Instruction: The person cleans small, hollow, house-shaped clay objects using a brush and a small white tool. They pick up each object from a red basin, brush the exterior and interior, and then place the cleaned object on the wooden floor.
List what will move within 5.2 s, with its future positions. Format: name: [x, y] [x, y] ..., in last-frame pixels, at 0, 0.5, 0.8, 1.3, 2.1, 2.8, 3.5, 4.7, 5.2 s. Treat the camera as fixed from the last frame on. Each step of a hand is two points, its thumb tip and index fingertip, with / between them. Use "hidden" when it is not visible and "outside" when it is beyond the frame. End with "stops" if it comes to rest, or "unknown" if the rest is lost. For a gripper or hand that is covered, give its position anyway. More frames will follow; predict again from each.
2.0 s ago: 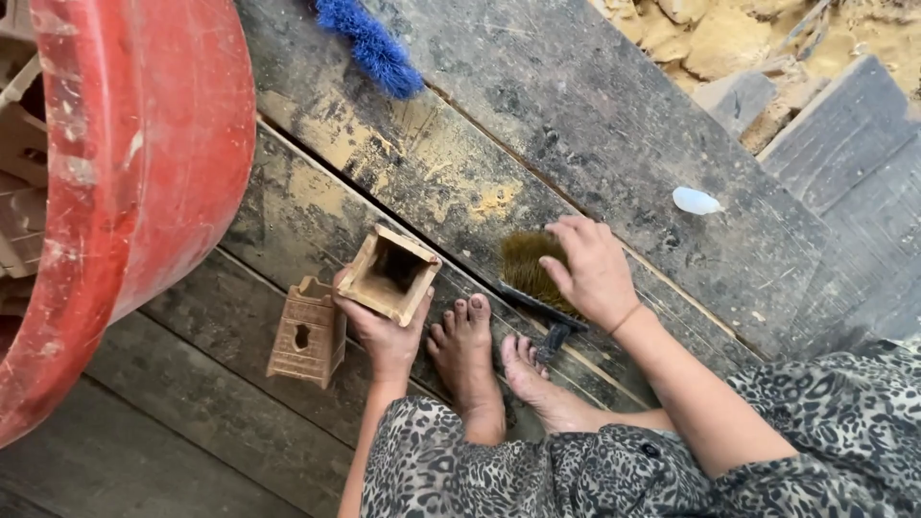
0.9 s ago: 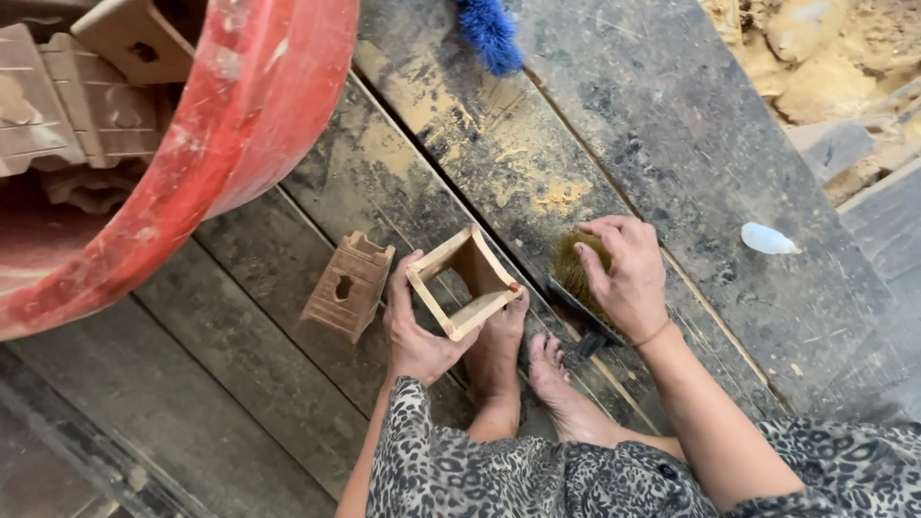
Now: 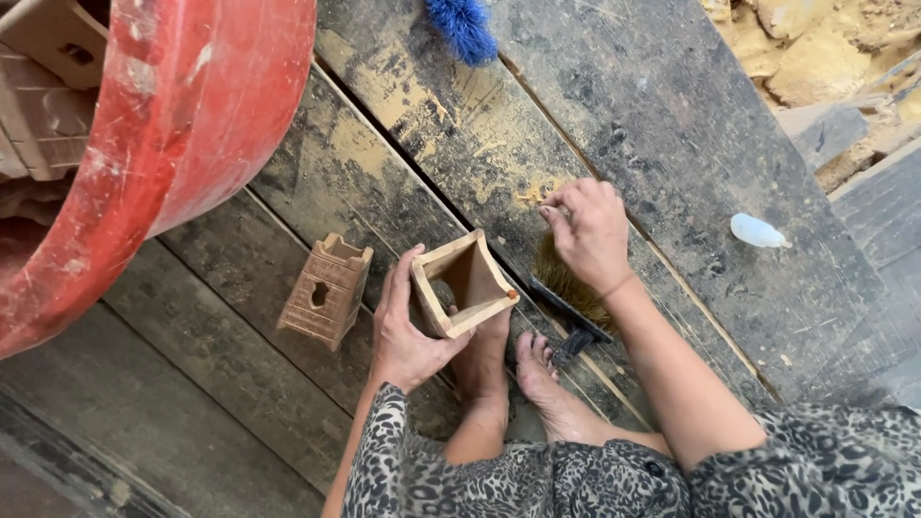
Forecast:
hollow tan house-shaped piece with round hole: [463, 283] [484, 292] [489, 297] [490, 297] [453, 285] [206, 359] stops
hollow tan house-shaped piece with keyhole cutout: [325, 292] [325, 292] [325, 292] [325, 292] [325, 292] [325, 292] [335, 281] [364, 263] [373, 267]
black hand brush with yellow bristles: [570, 299] [570, 299] [570, 299] [570, 299] [570, 299] [570, 299] [567, 292] [431, 295] [382, 344]
left hand: [471, 327]/[419, 247] [486, 335]/[440, 253] [488, 335]/[449, 258] [482, 320]/[464, 266] [471, 317]/[412, 256] [247, 346]/[184, 388] [316, 288]/[310, 294] [331, 283]/[311, 279] [339, 291]/[327, 282]
right hand: [545, 209]/[548, 210] [508, 246]/[510, 243] [512, 259]/[518, 236] [500, 249]/[508, 229] [619, 228]/[624, 221] [589, 241]/[593, 235] [572, 335]/[557, 319] [467, 308]/[468, 275] [420, 341]/[419, 310]

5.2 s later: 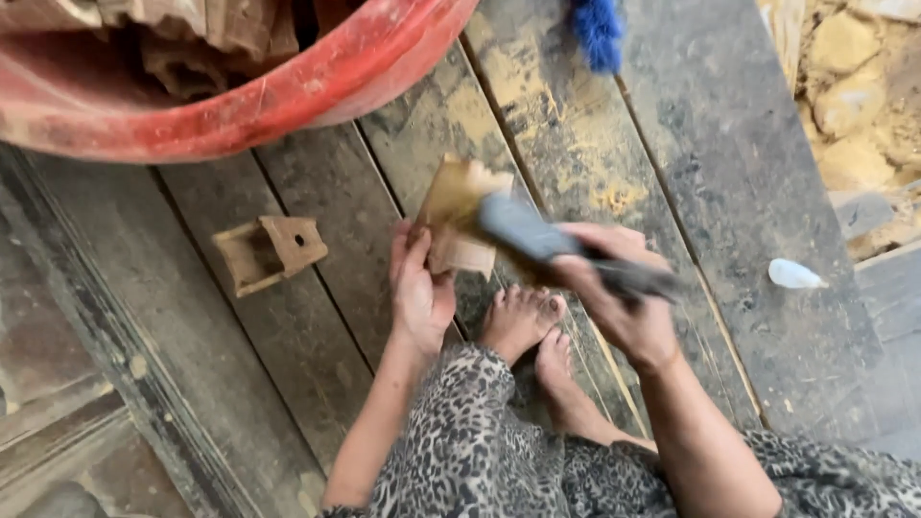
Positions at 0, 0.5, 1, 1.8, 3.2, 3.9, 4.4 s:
hollow tan house-shaped piece with keyhole cutout: [462, 217] [432, 212] [417, 222] [432, 212] [461, 250] [427, 262] [417, 245]
black hand brush with yellow bristles: [530, 239] [534, 232] [546, 248] [559, 182] [506, 208] [492, 207] [510, 171]
left hand: [425, 231]/[411, 222] [398, 226]/[389, 222] [384, 244]/[375, 239] [440, 244]/[390, 218] [460, 253]/[378, 234] [430, 271]/[413, 240] [436, 266]/[411, 226]
right hand: [537, 261]/[544, 234] [534, 277]/[540, 249] [563, 276]/[570, 252] [585, 195]/[590, 177] [516, 226]/[522, 206] [509, 229]/[507, 202] [536, 190]/[539, 164]

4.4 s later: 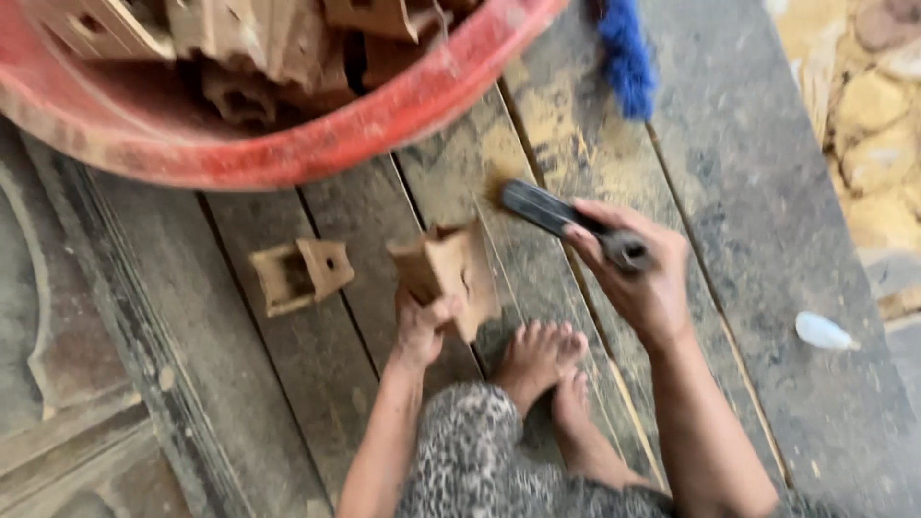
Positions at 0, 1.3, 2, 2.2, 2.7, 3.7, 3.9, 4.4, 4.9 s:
hollow tan house-shaped piece with keyhole cutout: [448, 276] [427, 268] [417, 266] [420, 274] [429, 281] [455, 285] [460, 293] [476, 374] [466, 374]
black hand brush with yellow bristles: [550, 216] [530, 306] [516, 274] [554, 232] [574, 244] [552, 276] [581, 231] [567, 419] [647, 422]
left hand: [464, 298]/[441, 256] [407, 290]/[419, 246] [404, 277]/[411, 246] [397, 285]/[407, 244] [378, 283]/[414, 247] [401, 274]/[439, 237] [383, 255]/[445, 259] [433, 380]/[480, 341] [417, 377]/[456, 328]
right hand: [572, 233]/[576, 209] [543, 322]/[551, 291] [538, 293]/[542, 269] [571, 247]/[578, 231] [603, 239]/[602, 224] [571, 296]/[580, 268] [595, 252]/[607, 234] [592, 442]/[591, 411] [704, 465]/[707, 422]

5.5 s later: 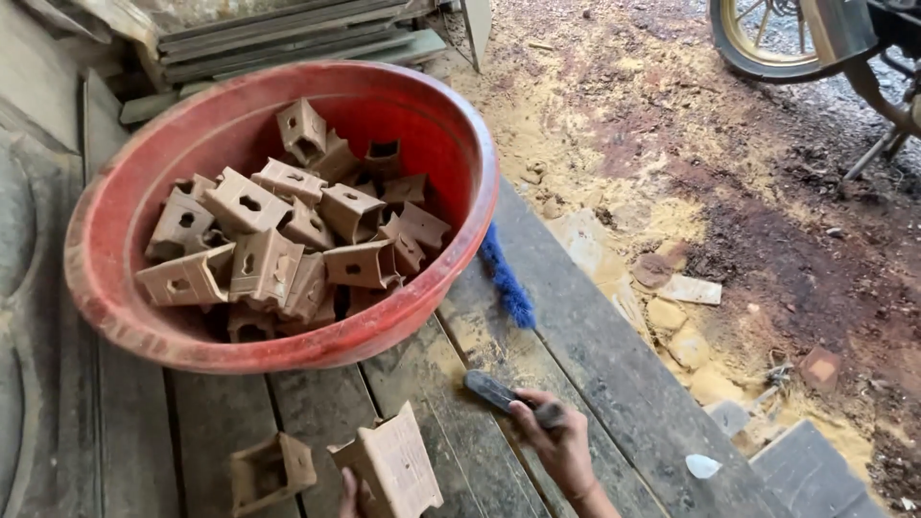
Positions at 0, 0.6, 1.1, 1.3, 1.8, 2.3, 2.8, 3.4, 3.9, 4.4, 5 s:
hollow tan house-shaped piece with keyhole cutout: [389, 463] [380, 480] [380, 470] [373, 480] [388, 474] [403, 455] [388, 457] [459, 474] [442, 456] [463, 460] [467, 468]
black hand brush with yellow bristles: [501, 397] [461, 425] [409, 444] [436, 412] [461, 413] [416, 425] [459, 420] [488, 439] stops
left hand: [342, 468]/[380, 445] [332, 494]/[360, 467] [338, 489]/[370, 450] [343, 503]/[356, 465] outside/[378, 451] [430, 489]/[379, 432] [404, 488]/[356, 442] outside/[455, 445] [483, 486]/[412, 436] [484, 493]/[427, 436] [485, 496]/[436, 436]
right hand: [516, 409]/[515, 397] [510, 435]/[504, 421] [470, 468]/[469, 447] [506, 424]/[506, 408] [503, 424]/[505, 414] [468, 448]/[475, 428] [507, 463]/[508, 455] outside/[463, 451] [548, 425]/[566, 411] [549, 410]/[557, 411] [494, 431]/[494, 428]

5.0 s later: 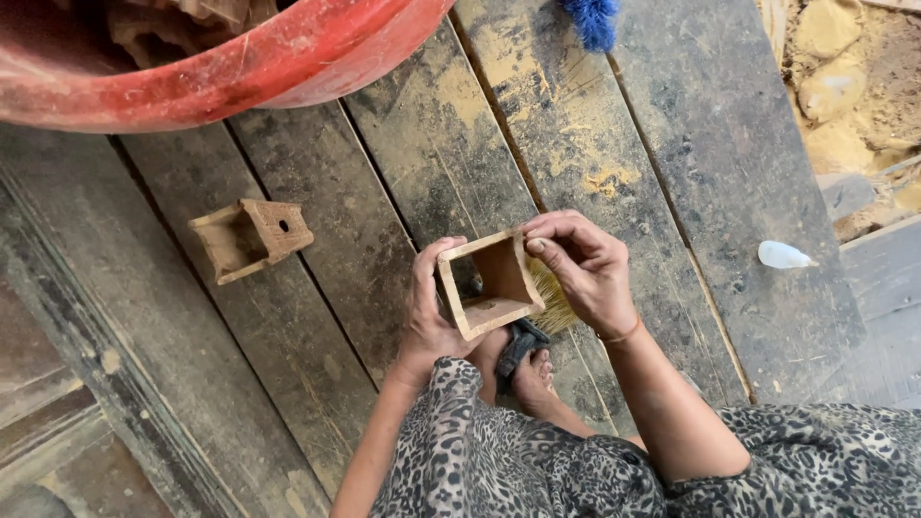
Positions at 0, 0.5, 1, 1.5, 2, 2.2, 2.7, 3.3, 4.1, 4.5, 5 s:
hollow tan house-shaped piece with keyhole cutout: [489, 283] [502, 290] [511, 297] [512, 301] [515, 294] [501, 283] [506, 279] [516, 288] [513, 276] [499, 275] [499, 275]
small white squeeze bottle: [784, 256] [784, 256] [784, 256] [784, 256] [784, 256] [784, 256] [784, 256] [784, 256] [784, 256] [797, 258] [590, 240]
left hand: [509, 314]/[448, 244] [512, 323]/[469, 245] [510, 331]/[489, 252] [508, 342]/[490, 255] [516, 332]/[494, 248] [512, 321]/[475, 238] [513, 317]/[480, 237] [512, 331]/[490, 246] [522, 319]/[481, 236] [510, 305]/[459, 235] [505, 320]/[459, 238]
right hand: [530, 242]/[530, 238] [512, 259]/[508, 254] [492, 266]/[491, 263] [492, 259]/[496, 251] [501, 239]/[501, 233] [610, 191]/[613, 188] [593, 187]/[598, 186] [485, 253]/[493, 243] [744, 258]/[802, 294] [777, 243]/[810, 256] [586, 255]/[598, 227]

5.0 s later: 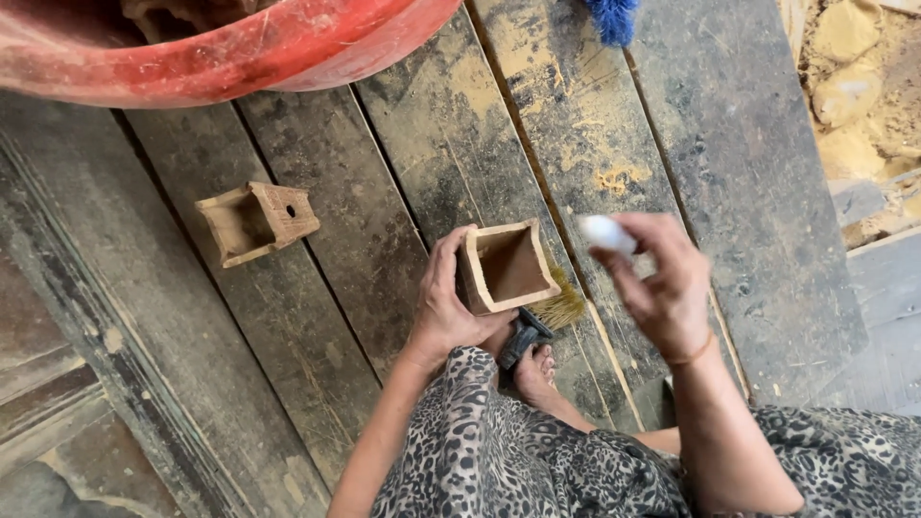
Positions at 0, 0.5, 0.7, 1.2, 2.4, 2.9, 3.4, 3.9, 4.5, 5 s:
hollow tan house-shaped piece with keyhole cutout: [508, 266] [502, 270] [500, 270] [500, 268] [487, 258] [470, 260] stops
small white squeeze bottle: [606, 233] [506, 267] [502, 268] [491, 272] [585, 216] [776, 165] [831, 153] [755, 211] stops
left hand: [512, 311]/[470, 227] [508, 314]/[474, 230] [506, 314]/[472, 230] [505, 314]/[470, 231] [496, 307]/[447, 230] [487, 300]/[428, 231] [485, 300]/[425, 232] [486, 302]/[425, 233] [487, 300]/[430, 232] [491, 290]/[436, 233]
right hand: [597, 249]/[611, 221] [537, 274]/[532, 254] [534, 274]/[528, 255] [524, 274]/[521, 257] [580, 229]/[594, 207] [754, 180]/[749, 156] [815, 161]/[814, 154] [739, 213]/[768, 211] [576, 202]/[616, 175] [598, 188]/[606, 188]

